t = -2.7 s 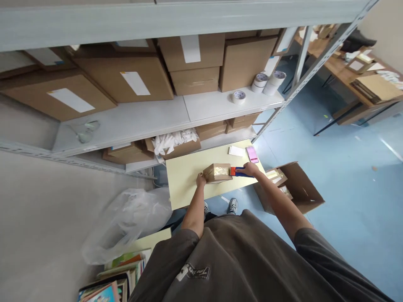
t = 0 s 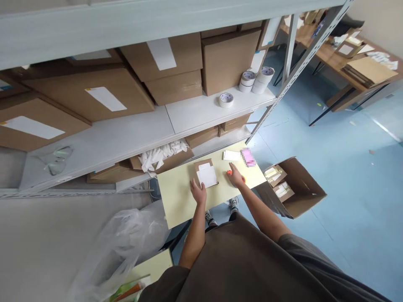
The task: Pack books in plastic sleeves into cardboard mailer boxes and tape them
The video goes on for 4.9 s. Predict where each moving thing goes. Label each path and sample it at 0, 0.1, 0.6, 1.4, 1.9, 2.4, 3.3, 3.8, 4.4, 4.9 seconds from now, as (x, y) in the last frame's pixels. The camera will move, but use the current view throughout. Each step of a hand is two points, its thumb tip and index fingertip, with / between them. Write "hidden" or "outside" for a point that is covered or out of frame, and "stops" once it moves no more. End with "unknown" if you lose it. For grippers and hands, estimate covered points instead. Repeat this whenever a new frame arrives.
white shipping label: hidden hidden (228, 155) (226, 157) (228, 161) (230, 162) (224, 165) (223, 167) (222, 171) (221, 174)
white shipping label: hidden hidden hidden hidden hidden hidden hidden (218, 162) (229, 165) (228, 166)
left hand: (202, 182)/(195, 177) (207, 175)/(203, 169) (225, 157)/(223, 157) (221, 158)/(223, 158) (225, 162)/(227, 166) (225, 163)/(225, 169) (232, 160)/(228, 160) (225, 164)/(220, 163) (221, 168)/(217, 170) (220, 171)/(215, 172)
right hand: (228, 175)/(228, 163) (234, 169)/(234, 159) (235, 166)/(229, 159) (236, 164)/(234, 160) (236, 157)/(238, 160) (237, 160)/(235, 155) (231, 161)/(225, 156) (228, 165)/(226, 160) (232, 164)/(233, 165) (231, 166)/(231, 166)

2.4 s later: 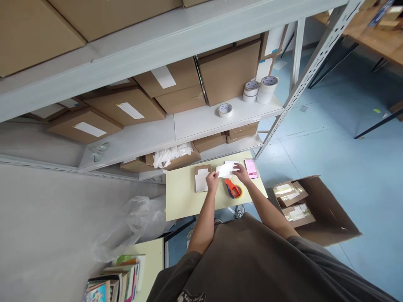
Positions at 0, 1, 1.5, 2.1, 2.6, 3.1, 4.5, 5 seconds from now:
white shipping label: (224, 171) (212, 174) (210, 176) (208, 181) (207, 182) (187, 183) (165, 180) (171, 180)
white shipping label: hidden hidden (218, 169) (228, 174) (227, 175) (236, 169) (229, 176) (229, 176)
left hand: (218, 172)/(217, 178) (221, 171)/(220, 170) (211, 174)/(209, 172) (205, 178)/(204, 178) (205, 179)/(204, 179) (183, 180)/(182, 181) (164, 186)/(168, 186) (169, 185)/(172, 186)
right hand: (232, 171)/(233, 165) (217, 172)/(214, 166) (215, 175)/(215, 169) (218, 175)/(222, 175) (216, 177)/(220, 177) (218, 167)/(220, 163) (173, 194)/(179, 194) (180, 193)/(185, 194)

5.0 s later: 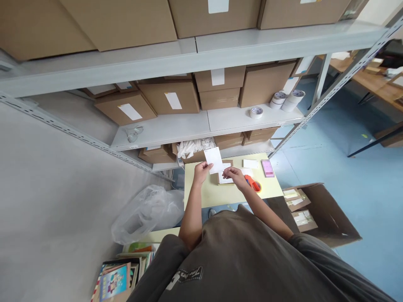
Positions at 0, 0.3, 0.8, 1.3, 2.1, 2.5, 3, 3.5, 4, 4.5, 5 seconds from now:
white shipping label: (213, 160) (217, 160) (238, 171) (250, 172) (195, 159) (174, 164) (165, 171) (212, 167) (225, 172) (221, 167) (222, 166)
label backing paper: hidden hidden hidden (253, 173) (228, 166) (195, 159) (185, 150) hidden hidden hidden hidden
left hand: (213, 164)/(212, 167) (218, 164)/(215, 162) (240, 171)/(239, 170) (251, 172)/(248, 173) (190, 160)/(192, 163) (171, 168)/(174, 170) (165, 176)/(169, 177) (215, 180)/(214, 176) (222, 177)/(221, 181) (218, 171)/(214, 168) (219, 171)/(216, 169)
right hand: (224, 171)/(225, 174) (228, 171)/(228, 174) (240, 170)/(239, 173) (254, 174)/(253, 176) (233, 169)/(238, 173) (198, 159)/(203, 158) (183, 151)/(185, 151) (213, 172)/(215, 177) (226, 179)/(228, 178) (224, 173)/(227, 171) unknown

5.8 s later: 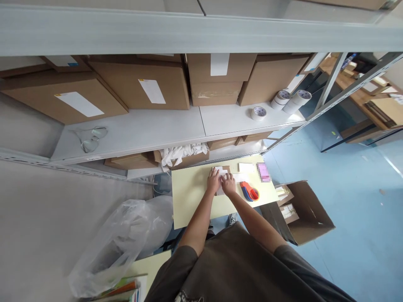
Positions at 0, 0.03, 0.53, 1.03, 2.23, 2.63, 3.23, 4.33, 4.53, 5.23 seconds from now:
small cardboard mailer box: (222, 180) (222, 180) (217, 181) (205, 179) (302, 185) (301, 205) stops
orange and blue tape dispenser: (249, 192) (249, 192) (249, 192) (249, 192) (249, 192) (249, 192) (249, 192) (248, 191) (251, 193) (253, 185)
left hand: (219, 178)/(219, 171) (221, 179)/(220, 170) (216, 181)/(211, 171) (206, 182)/(201, 176) (339, 183)/(332, 174) (319, 176)/(314, 170) (247, 167)/(246, 159) (237, 209)/(237, 202) (239, 208)/(239, 201) (241, 182)/(242, 175)
right hand: (222, 183)/(221, 177) (223, 184)/(220, 178) (229, 186)/(232, 181) (213, 184)/(210, 182) (347, 203)/(343, 205) (344, 195)/(340, 192) (273, 172)/(272, 164) (246, 197)/(246, 194) (249, 199)/(248, 196) (255, 196)/(258, 188)

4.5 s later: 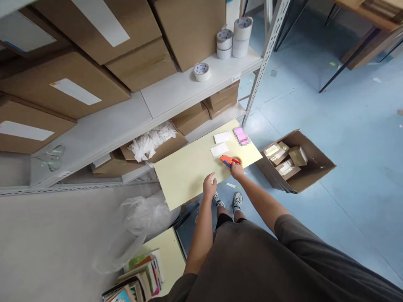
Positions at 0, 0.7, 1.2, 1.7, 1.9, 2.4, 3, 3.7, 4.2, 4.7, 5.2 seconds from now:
orange and blue tape dispenser: (230, 161) (202, 152) (181, 150) (181, 139) (184, 136) (188, 130) (186, 114) (173, 89) (174, 92) stops
left hand: (215, 178)/(215, 172) (179, 153)/(184, 146) (169, 164)/(174, 160) (158, 143)/(173, 144) (169, 142)/(173, 141) (163, 133)/(170, 132) (159, 129)/(156, 117) (148, 145)/(125, 132) (147, 155)/(135, 143) (147, 178)/(142, 168) (127, 224)/(116, 218)
right hand: (229, 166)/(229, 165) (202, 162)/(207, 154) (183, 158)/(185, 151) (189, 148)/(192, 141) (191, 146)/(193, 137) (192, 139)/(195, 132) (191, 125)/(189, 115) (180, 93)/(173, 86) (180, 99)/(172, 86) (178, 152)/(174, 146) (151, 185)/(141, 179)

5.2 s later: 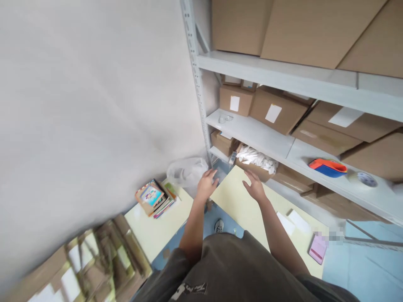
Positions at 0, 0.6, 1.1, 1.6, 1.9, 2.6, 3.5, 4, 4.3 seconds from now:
small blue cartoon book: (150, 195) (150, 195) (150, 195) (146, 206) (145, 205) (208, 191) (284, 193) (272, 184) (281, 185)
left hand: (217, 180)/(218, 171) (175, 231)/(171, 219) (149, 221)/(147, 212) (146, 212)/(148, 210) (144, 211)/(145, 208) (201, 199)/(203, 190) (282, 201)/(284, 193) (265, 183)/(266, 173) (272, 185)/(274, 178)
right hand: (244, 181)/(244, 172) (196, 208)/(192, 199) (163, 205)/(161, 196) (156, 210)/(154, 204) (154, 207)/(153, 200) (212, 199)/(214, 193) (282, 205)/(284, 195) (279, 192)/(282, 184) (280, 191)/(285, 182)

